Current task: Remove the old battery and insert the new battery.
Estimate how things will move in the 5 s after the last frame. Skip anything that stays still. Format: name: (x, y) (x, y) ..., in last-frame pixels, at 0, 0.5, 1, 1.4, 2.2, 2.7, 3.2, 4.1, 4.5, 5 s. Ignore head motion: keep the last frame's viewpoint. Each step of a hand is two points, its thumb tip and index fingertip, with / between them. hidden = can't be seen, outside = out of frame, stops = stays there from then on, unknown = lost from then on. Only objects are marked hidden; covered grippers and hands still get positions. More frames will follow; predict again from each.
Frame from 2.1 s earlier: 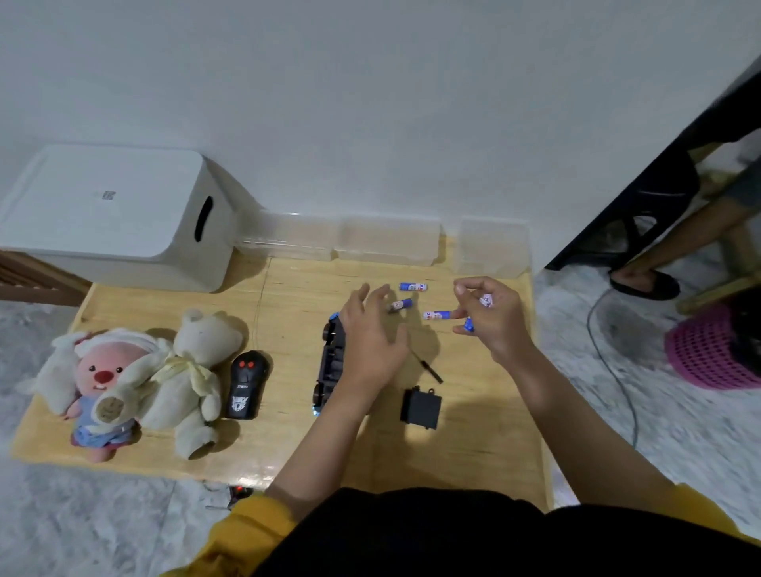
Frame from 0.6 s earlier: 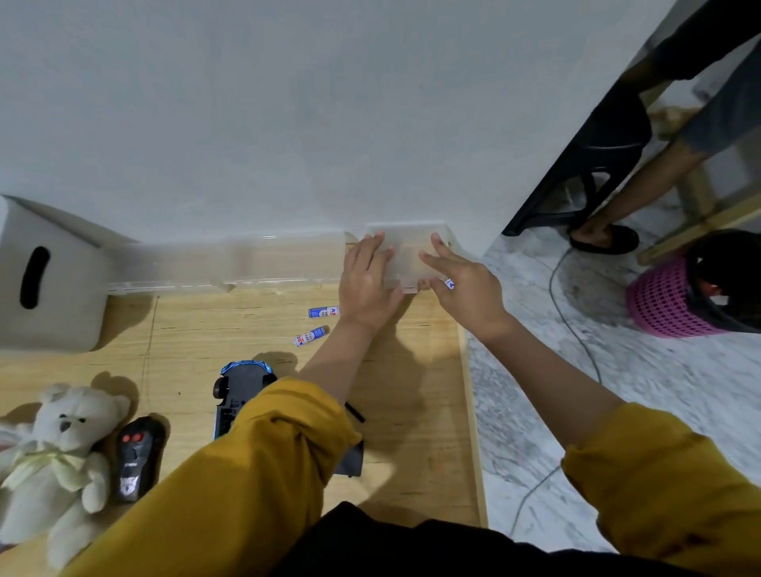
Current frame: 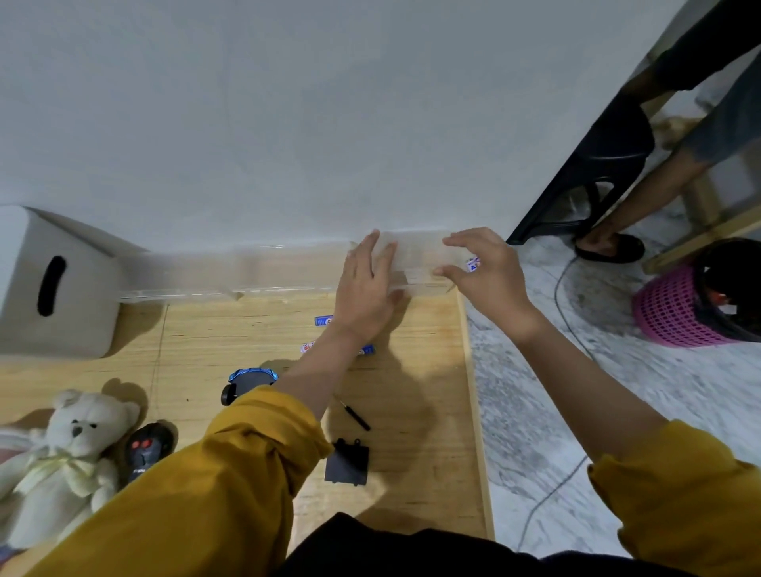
blue and black toy car: (249, 387) (249, 387) (249, 387) (249, 387) (249, 387) (249, 387) (272, 413) (275, 412) (270, 403) (263, 378)
bunch of blue and white batteries: (473, 264) (432, 258) (420, 274) stops
blue and white AA battery: (308, 347) (308, 347) (308, 347) (308, 347) (308, 347) (308, 347) (308, 347) (313, 352) (276, 379) (212, 408)
blue and white AA battery: (325, 320) (325, 320) (325, 320) (325, 320) (325, 320) (325, 320) (325, 320) (316, 357) (311, 379) (258, 393)
blue and white AA battery: (366, 350) (366, 350) (366, 350) (366, 350) (366, 350) (366, 350) hidden hidden (330, 374) (285, 386)
small clear plastic container lid: (424, 252) (415, 231) (419, 232) (416, 256) stops
left hand: (400, 289)/(383, 245) (415, 301)/(373, 212) (421, 288)/(377, 219) (393, 297)/(387, 265) (382, 287)/(387, 274) (363, 322)/(357, 271) (273, 419)/(247, 377) (266, 462)/(237, 399) (257, 453)/(227, 393) (242, 443)/(202, 374)
right hand: (435, 266)/(442, 241) (402, 252)/(424, 256) (406, 265)/(412, 268) (458, 268)/(463, 270) (413, 298)/(421, 272) (404, 305)/(406, 283) (323, 362)/(311, 329) (321, 353)/(332, 345) (288, 382)/(298, 377) (225, 408)/(235, 392)

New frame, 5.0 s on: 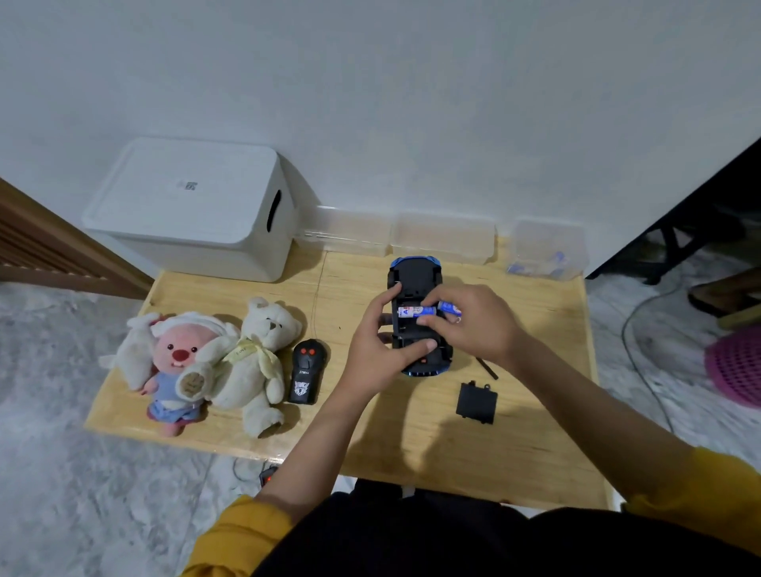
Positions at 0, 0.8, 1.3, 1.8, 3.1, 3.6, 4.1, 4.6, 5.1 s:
blue and black toy car: (419, 315) (401, 296) (396, 297) (392, 288) (412, 298) (407, 290) (400, 282) (395, 283) (392, 291)
blue and white AA battery: (414, 312) (385, 293) (384, 296) (378, 290) (397, 301) (395, 294) (387, 288) (381, 290) (379, 301)
blue and white AA battery: (448, 308) (419, 289) (415, 291) (407, 278) (414, 286) (407, 277) (397, 270) (385, 274) (379, 285)
left hand: (433, 344)/(402, 288) (405, 327)/(380, 263) (394, 327)/(375, 267) (392, 321)/(367, 261) (415, 331)/(387, 269) (413, 323)/(383, 264) (410, 317)/(372, 258) (404, 321)/(363, 259) (397, 331)/(362, 273)
right hand: (421, 316)/(424, 308) (385, 299)/(385, 289) (385, 302)/(387, 292) (373, 298)/(370, 279) (400, 295)/(400, 289) (394, 277)/(412, 272) (386, 269)/(418, 270) (374, 273)/(406, 279) (369, 288)/(412, 281)

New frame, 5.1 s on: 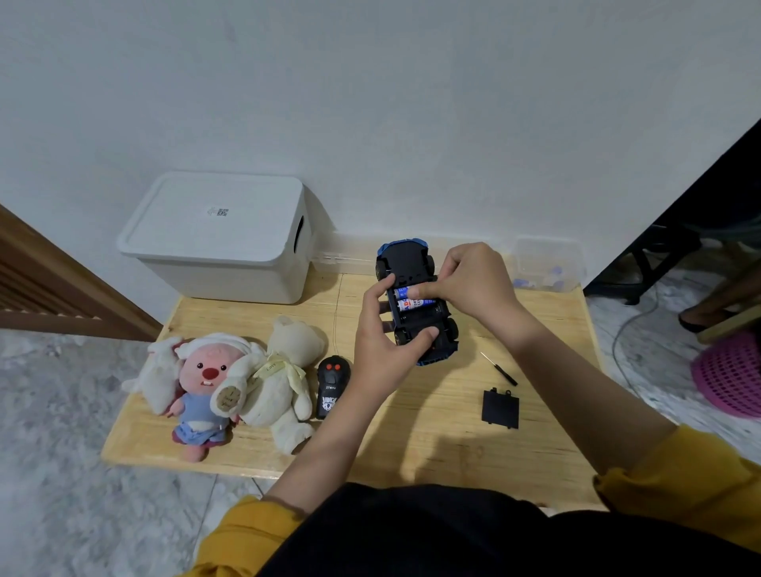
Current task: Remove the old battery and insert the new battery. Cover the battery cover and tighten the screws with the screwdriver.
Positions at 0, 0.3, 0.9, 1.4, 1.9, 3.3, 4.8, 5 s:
blue and black toy car: (416, 301) (425, 313) (424, 319) (410, 303) (417, 315) (424, 373) (431, 349) (429, 345)
black battery cover: (501, 408) (501, 408) (501, 408) (501, 408) (501, 408) (486, 405) (433, 347) (432, 342)
blue and white AA battery: (415, 303) (423, 312) (417, 320) (411, 303) (418, 317) (424, 373) hidden hidden
blue and white AA battery: (410, 292) (418, 301) (415, 308) (406, 292) (416, 305) (423, 362) hidden hidden
blue and white AA battery: hidden (447, 324) (426, 322) (417, 313) (418, 329) (424, 384) hidden hidden
left hand: (433, 331)/(398, 278) (443, 341)/(409, 288) (443, 345)/(405, 294) (427, 336)/(388, 285) (424, 353)/(398, 295) (424, 403)/(410, 348) (434, 383)/(416, 324) (431, 378)/(415, 321)
right hand: (404, 292)/(442, 285) (402, 274)/(437, 288) (420, 303)/(421, 301) (426, 308)/(433, 303) (425, 330)/(451, 321) (499, 411)/(505, 401) (447, 349)/(451, 330) (445, 345)/(450, 325)

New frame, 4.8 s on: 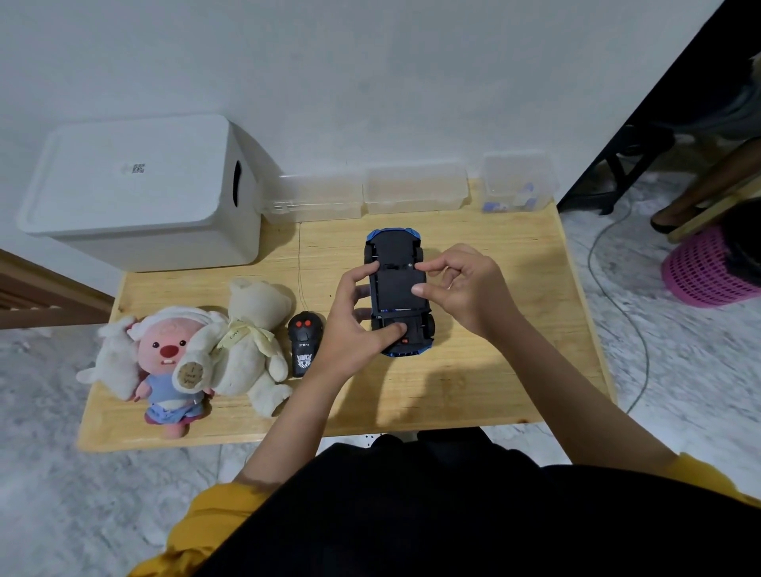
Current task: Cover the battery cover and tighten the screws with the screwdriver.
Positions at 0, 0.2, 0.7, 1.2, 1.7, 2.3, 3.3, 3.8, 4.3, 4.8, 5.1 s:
blue and black toy car: (398, 292) (395, 288) (389, 285) (388, 287) (388, 289) (393, 287) (376, 293) (374, 268) (379, 204) (380, 190) (377, 190)
black battery cover: (401, 289) (398, 284) (391, 281) (389, 285) (387, 291) (393, 289) (377, 289) (373, 264) (373, 189) (373, 169) (369, 169)
small black screwdriver: hidden hidden hidden hidden hidden hidden (477, 301) (467, 248) (436, 153) (436, 141) (433, 140)
left hand: (405, 326)/(380, 267) (401, 322)/(378, 265) (396, 319)/(371, 262) (395, 321)/(370, 264) (397, 324)/(370, 264) (393, 305)/(376, 261) (363, 293)/(362, 261) (360, 268)/(354, 226) (365, 205)/(350, 148) (373, 190)/(355, 129) (370, 189)/(351, 130)
right hand: (415, 289)/(418, 268) (413, 285)/(415, 263) (409, 279)/(410, 262) (406, 282)/(407, 264) (401, 284)/(402, 262) (404, 279)/(404, 260) (477, 309)/(482, 303) (464, 247)/(463, 240) (439, 149)/(434, 146) (440, 135)/(436, 129) (435, 135)/(431, 130)

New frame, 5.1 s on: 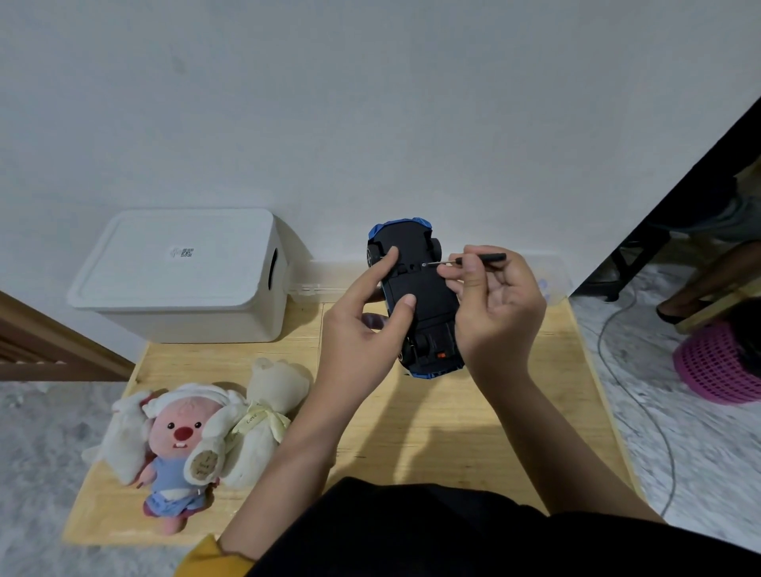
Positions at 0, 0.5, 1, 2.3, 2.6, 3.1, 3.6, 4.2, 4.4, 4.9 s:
blue and black toy car: (415, 299) (410, 302) (410, 300) (414, 305) (416, 305) (420, 309) stops
small black screwdriver: (468, 259) (451, 258) (451, 255) (440, 239) (442, 234) (440, 237) stops
right hand: (472, 257)/(468, 253) (454, 255)/(445, 251) (452, 250)/(445, 245) (447, 231)/(450, 205) (453, 219)/(457, 187) (442, 222)/(454, 200) (447, 227)/(458, 195) stops

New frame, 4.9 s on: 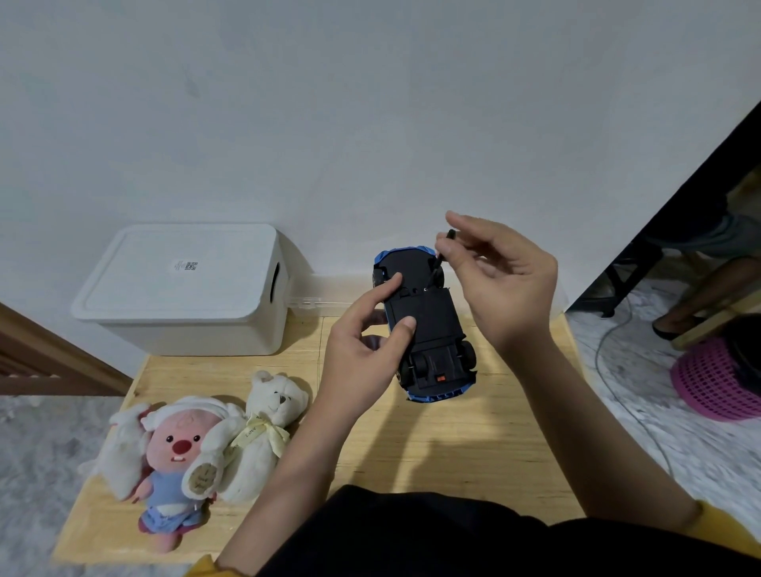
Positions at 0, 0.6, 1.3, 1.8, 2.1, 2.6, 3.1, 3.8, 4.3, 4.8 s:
small black screwdriver: (441, 256) (437, 258) (445, 260) (438, 257) (441, 260) (441, 262) (437, 259) (441, 259) (450, 260) (446, 279)
left hand: (407, 318)/(400, 274) (408, 319)/(399, 272) (411, 316)/(403, 270) (410, 318)/(401, 273) (410, 318)/(400, 274) (409, 319)/(400, 275) (409, 320)/(400, 276) (413, 323)/(405, 278) (413, 323)/(405, 279) (394, 316)/(385, 273)
right hand: (443, 243)/(452, 212) (447, 242)/(446, 221) (449, 238)/(457, 220) (448, 241)/(446, 222) (442, 242)/(447, 221) (440, 245)/(446, 224) (444, 243)/(442, 223) (432, 250)/(441, 230) (445, 252)/(449, 228) (449, 279)/(453, 273)

